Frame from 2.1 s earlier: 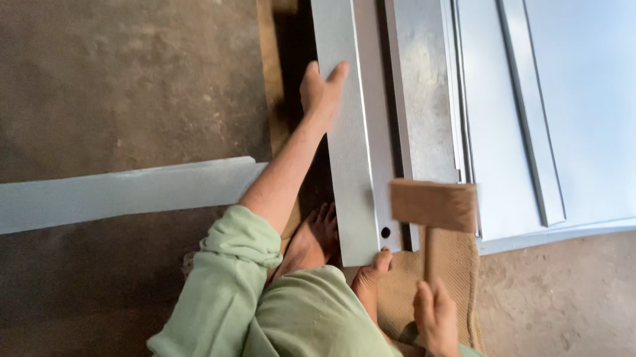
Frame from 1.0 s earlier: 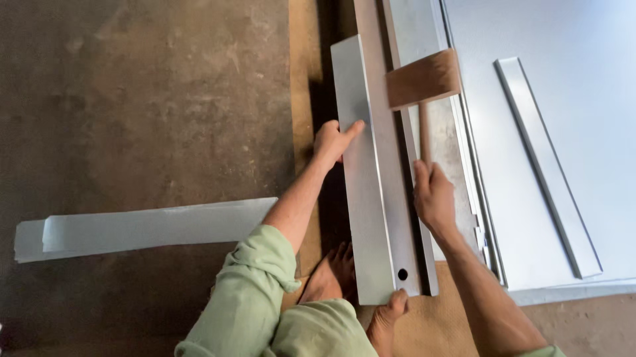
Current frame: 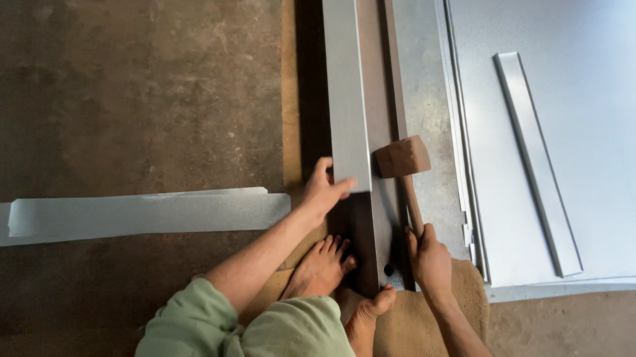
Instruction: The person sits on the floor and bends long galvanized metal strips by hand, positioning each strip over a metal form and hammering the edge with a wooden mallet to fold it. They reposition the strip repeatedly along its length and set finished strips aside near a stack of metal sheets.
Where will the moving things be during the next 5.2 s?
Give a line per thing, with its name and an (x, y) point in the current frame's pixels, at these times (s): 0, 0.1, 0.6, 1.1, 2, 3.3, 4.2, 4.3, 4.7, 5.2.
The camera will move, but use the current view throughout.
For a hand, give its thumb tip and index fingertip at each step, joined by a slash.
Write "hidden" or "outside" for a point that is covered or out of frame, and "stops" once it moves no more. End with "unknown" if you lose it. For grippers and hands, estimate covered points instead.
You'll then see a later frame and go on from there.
wooden mallet: (406, 176) (406, 181) (564, 161) (503, 167) (428, 143) (396, 193) (411, 181) (412, 179) (410, 174) (427, 182)
long galvanized metal strip with folded edge: (345, 64) (344, 60) (346, 64) (345, 70) (344, 52) (352, 148) (359, 155) stops
left hand: (354, 183)/(341, 166) (353, 173)/(339, 153) (353, 169)/(341, 147) (353, 168)/(343, 147) (350, 169)/(338, 146) (364, 261)/(349, 238) (415, 259)/(415, 241) (415, 255)/(417, 237) (413, 250)/(417, 228) (398, 283)/(401, 231)
right hand: (408, 233)/(420, 241) (406, 240)/(418, 248) (486, 254)/(477, 262) (451, 242)/(433, 253) (417, 216)/(412, 228) (408, 255)/(416, 260) (427, 274)/(390, 271) (430, 283)/(390, 279) (395, 311)/(387, 293) (387, 311)/(381, 289)

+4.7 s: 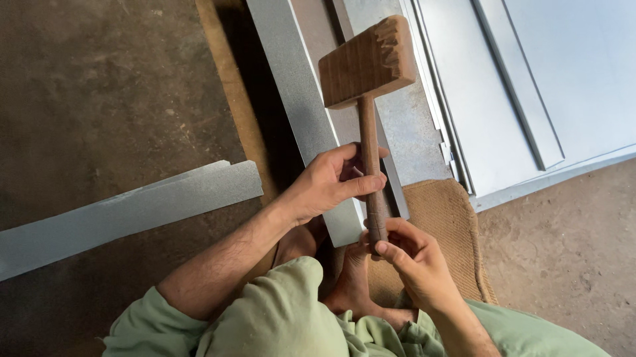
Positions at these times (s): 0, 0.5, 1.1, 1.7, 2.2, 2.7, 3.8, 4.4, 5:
wooden mallet: (366, 99) (388, 104) (388, 111) (378, 111) (366, 104) (378, 102) (363, 102) (357, 58) outside
long galvanized metal strip with folded edge: (296, 93) (296, 93) (296, 93) (296, 93) (296, 93) (296, 93) (305, 91) (314, 84) (315, 85)
left hand: (381, 183)/(386, 158) (376, 220)/(371, 164) (373, 220)/(377, 174) (368, 224)/(376, 185) (371, 214)/(375, 168) (382, 214)/(377, 165) outside/(274, 0) outside outside
right hand: (380, 246)/(371, 230) (373, 248)/(365, 228) (370, 253)/(364, 231) (368, 257)/(364, 233) (373, 247)/(367, 223) (374, 236)/(366, 222) (373, 174)/(380, 180) (362, 120)/(374, 136) outside

